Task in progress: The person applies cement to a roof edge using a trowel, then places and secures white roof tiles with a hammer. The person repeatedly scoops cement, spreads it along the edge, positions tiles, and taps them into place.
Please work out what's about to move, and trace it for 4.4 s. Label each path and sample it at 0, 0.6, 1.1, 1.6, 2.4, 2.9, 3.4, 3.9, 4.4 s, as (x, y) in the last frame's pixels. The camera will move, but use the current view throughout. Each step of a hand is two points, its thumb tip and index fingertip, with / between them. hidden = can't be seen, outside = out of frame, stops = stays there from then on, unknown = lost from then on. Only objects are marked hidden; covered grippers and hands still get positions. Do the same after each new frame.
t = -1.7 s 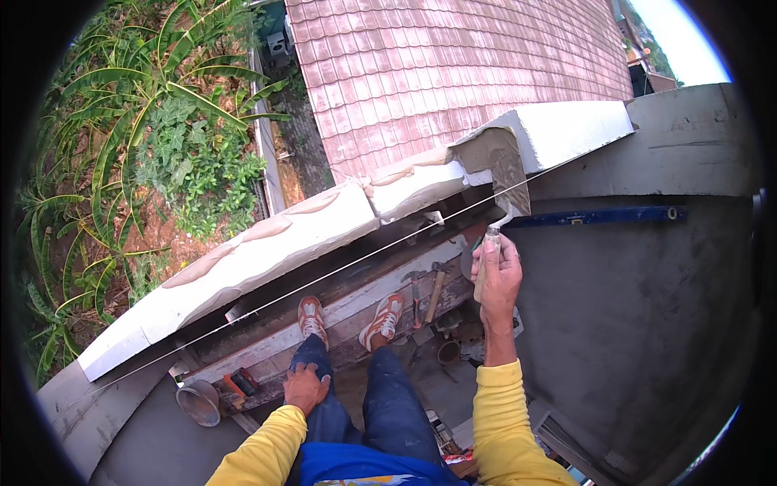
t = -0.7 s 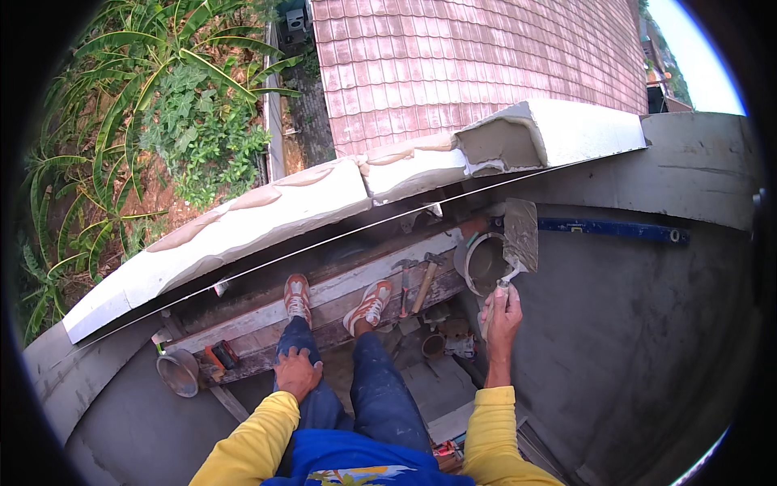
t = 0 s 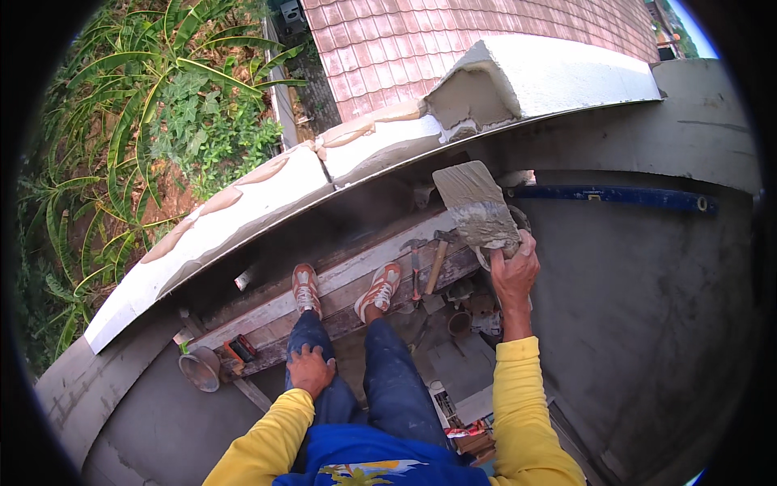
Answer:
metal trowel with wooden handle: (490, 233) (507, 296) (370, 403) (344, 352) (349, 353) (360, 358) (363, 357) (356, 356) (353, 353)
left hand: (334, 362)/(318, 352) (331, 355)/(318, 340) (285, 358)/(280, 329) (271, 361)/(272, 336) (276, 365)/(273, 343) (286, 378)/(280, 356) (291, 383)/(283, 363) (281, 374)/(277, 353) (278, 368)/(273, 347)
right hand: (498, 244)/(515, 232) (498, 318)/(513, 316) (351, 403)/(361, 406) (327, 378)/(338, 372) (331, 380)/(342, 374) (342, 383)/(354, 380) (348, 382)/(359, 378) (341, 381)/(353, 376) (335, 380)/(348, 374)

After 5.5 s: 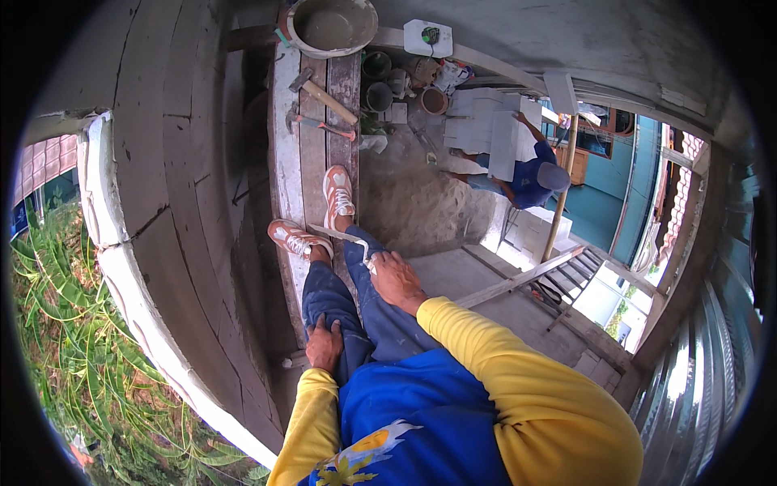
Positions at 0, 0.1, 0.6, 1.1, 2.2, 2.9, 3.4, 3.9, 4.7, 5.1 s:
metal trowel with wooden handle: (357, 241) (356, 240) (358, 237) (359, 237) (358, 201) (370, 146) (372, 127) (348, 137) (318, 79) (374, 25)
white lightweight concrete block: (503, 146) (503, 146) (503, 146) (503, 146) hidden (370, 275) (337, 287) (334, 286) (325, 191) (367, 142)
right hand: (374, 275)/(378, 258) (374, 275)/(378, 259) (376, 271)/(378, 256) (375, 271)/(379, 258) (385, 226)/(384, 205) (396, 171)/(397, 150) (395, 151)/(402, 140) (368, 165)/(375, 154) (324, 100)/(321, 103) (364, 65)/(369, 58)

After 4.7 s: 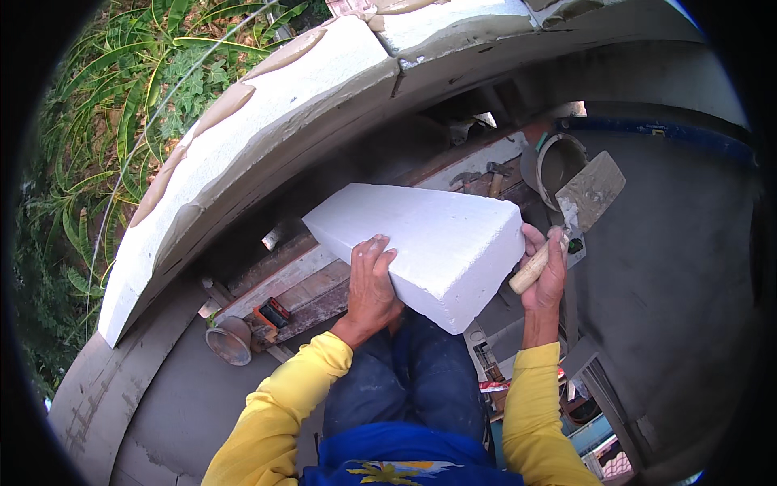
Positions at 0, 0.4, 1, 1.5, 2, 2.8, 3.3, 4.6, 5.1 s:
metal trowel with wooden handle: (571, 220) (626, 242) (576, 209) (558, 172) (602, 211) (639, 215) (631, 233) (617, 231) (585, 207)
white lightweight concrete block: (419, 245) (481, 256) (465, 243) (460, 182) (538, 172) (556, 178) (554, 173) (550, 163) (544, 152)
left hand: (407, 284)/(392, 250) (466, 278)/(457, 231) (420, 243)/(402, 203) (438, 249)/(433, 228) (544, 215)/(532, 146) (570, 212)/(560, 156) (569, 205)/(563, 154) (568, 192)/(552, 143) (543, 185)/(514, 123)
right hand: (558, 234)/(548, 229) (597, 253)/(597, 250) (561, 222)/(566, 225) (553, 177)/(557, 181) (584, 234)/(582, 234) (609, 244)/(618, 238) (596, 266)/(613, 252) (580, 267)/(596, 250) (566, 209)/(570, 215)

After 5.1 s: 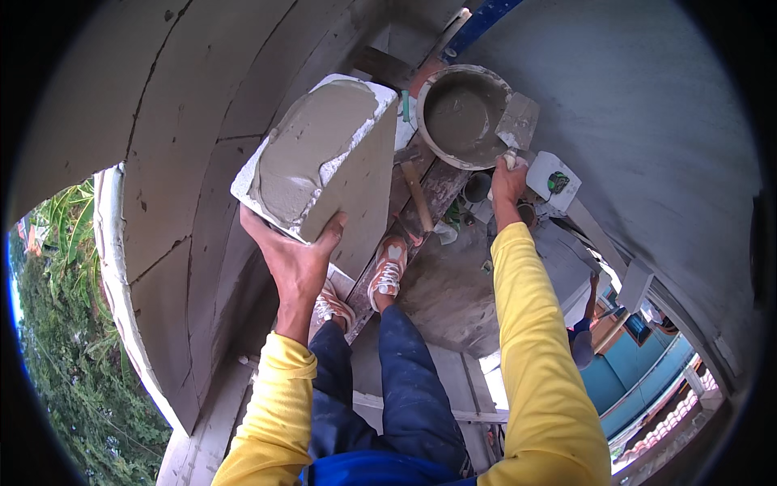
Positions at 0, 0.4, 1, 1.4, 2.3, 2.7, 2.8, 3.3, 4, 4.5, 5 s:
metal trowel with wooden handle: (514, 143) (491, 139) stops
white lightweight concrete block: (328, 170) (332, 158) (364, 226) (376, 256) outside hidden hidden (87, 391) (92, 369) (91, 374) (100, 268)
left hand: (337, 221)/(253, 190) (357, 208)/(281, 175) (375, 219)/(346, 160) (356, 315)/(309, 276) outside unknown
right hand: (496, 156)/(510, 157) (395, 300)/(385, 284) (372, 229)/(340, 205) (421, 255)/(371, 221) unknown

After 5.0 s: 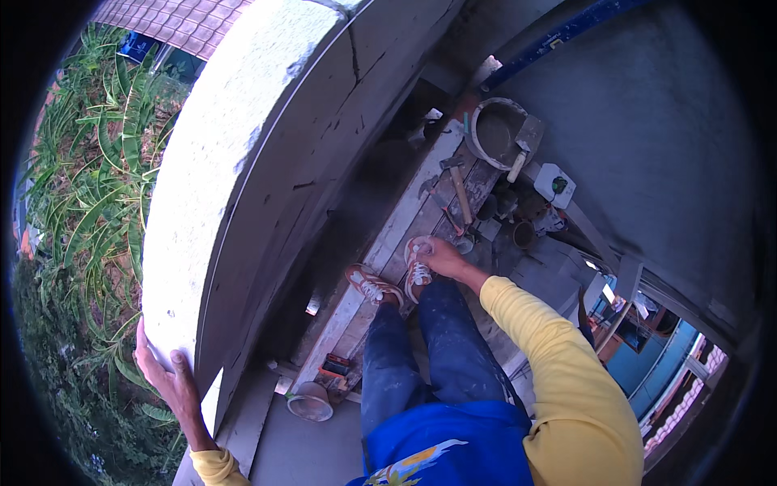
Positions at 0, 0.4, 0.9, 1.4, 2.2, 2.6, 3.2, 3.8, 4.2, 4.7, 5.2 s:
white lightweight concrete block: (225, 170) (117, 262) (152, 208) (186, 290) (200, 285) (187, 295) (199, 233) (195, 239) (190, 259) (183, 285) (183, 288)
small sledge hammer with wooden handle: (460, 191) (457, 182) (467, 189) (350, 357) (237, 407) (243, 410) (230, 414) (228, 397) (233, 398) (226, 414) (231, 410)
left hand: (175, 355)/(135, 325) (135, 364)/(106, 352) (142, 373)/(116, 351) (199, 348)/(142, 277) (205, 336)/(170, 286) (180, 327)/(154, 272) (211, 324)/(165, 274) (211, 327)/(166, 276) (211, 325)/(171, 273) (193, 325)/(171, 275) (193, 325)/(169, 276)
right hand: (414, 257)/(415, 243) (456, 203)/(465, 202) (468, 207)/(479, 204) (364, 369)/(378, 347) (258, 404)/(258, 382) (267, 408)/(270, 389) (251, 409)/(251, 385) (246, 399)/(250, 378) (250, 400)/(257, 376) (251, 414)/(252, 390) (252, 406)/(256, 382)

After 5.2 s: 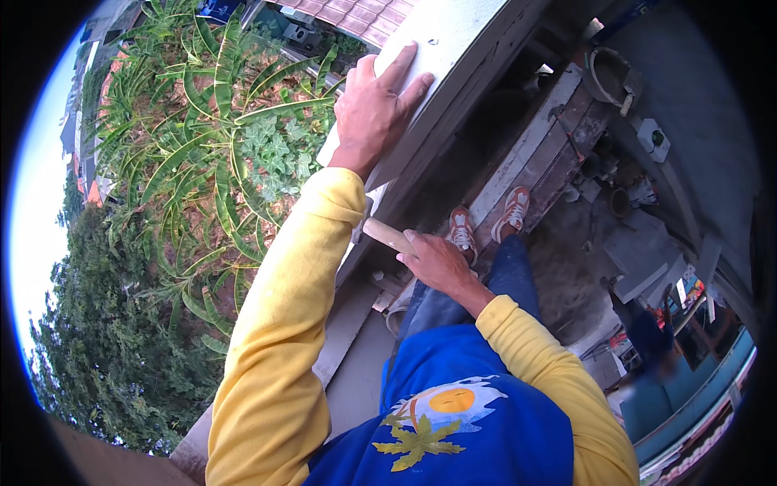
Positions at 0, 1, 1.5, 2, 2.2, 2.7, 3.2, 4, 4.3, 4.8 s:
white lightweight concrete block: (435, 49) (438, 50) (435, 49) (433, 47) (436, 45) (445, 45) (423, 47) (446, 35) (501, 14) (501, 14)
small sledge hammer with wooden handle: (390, 237) (493, 29) (500, 12) (488, 179) (412, 238) (403, 229) (469, 42) (543, 188) (576, 143) (576, 119)
left hand: (432, 81)/(411, 47) (422, 107)/(399, 66) (421, 109)/(399, 67) (422, 104)/(399, 63) (424, 103)/(400, 61) (425, 104)/(403, 62) (415, 106)/(393, 65) (362, 57)/(339, 52) (324, 52)/(310, 76) (282, 100)/(264, 119)
right hand: (403, 251)/(412, 228) (496, 63)/(512, 39) (495, 39)/(514, 25) (470, 198)/(492, 178) (423, 260)/(426, 237) (404, 242)/(412, 221) (451, 56)/(449, 58) (531, 201)/(542, 194) (567, 152)/(578, 154) (616, 107)/(628, 118)

